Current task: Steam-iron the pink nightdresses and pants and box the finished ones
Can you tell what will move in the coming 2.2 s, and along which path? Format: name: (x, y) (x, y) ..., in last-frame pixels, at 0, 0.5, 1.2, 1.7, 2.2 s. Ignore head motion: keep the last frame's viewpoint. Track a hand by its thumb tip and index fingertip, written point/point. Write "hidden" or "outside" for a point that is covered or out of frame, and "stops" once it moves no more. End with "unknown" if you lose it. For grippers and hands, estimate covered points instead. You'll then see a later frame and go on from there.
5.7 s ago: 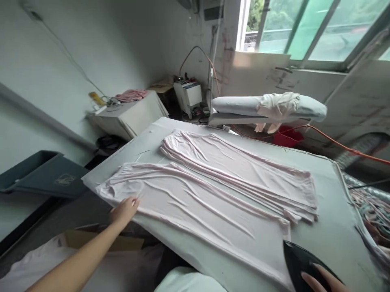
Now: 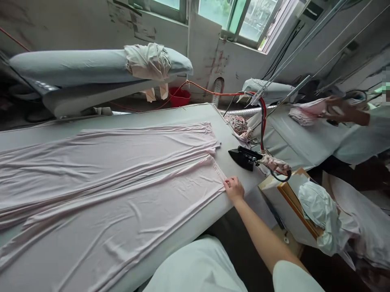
black steam iron: (245, 158) (245, 158) (245, 158) (245, 166) (217, 179)
pink pants: (104, 231) (123, 234) (122, 229) (129, 226) (88, 260)
right hand: (224, 183)/(224, 184) (229, 171)/(231, 171) (228, 187)/(231, 188) (238, 164)/(239, 165) (209, 166)/(211, 167)

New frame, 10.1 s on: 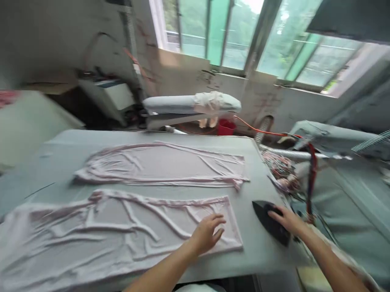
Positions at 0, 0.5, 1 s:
black steam iron: (271, 220) (205, 197) (90, 210)
pink pants: (116, 235) (119, 248) (49, 272)
left hand: (219, 231)/(225, 224) outside outside
right hand: (270, 217)/(268, 213) (197, 187)/(203, 193) (76, 205)/(91, 205)

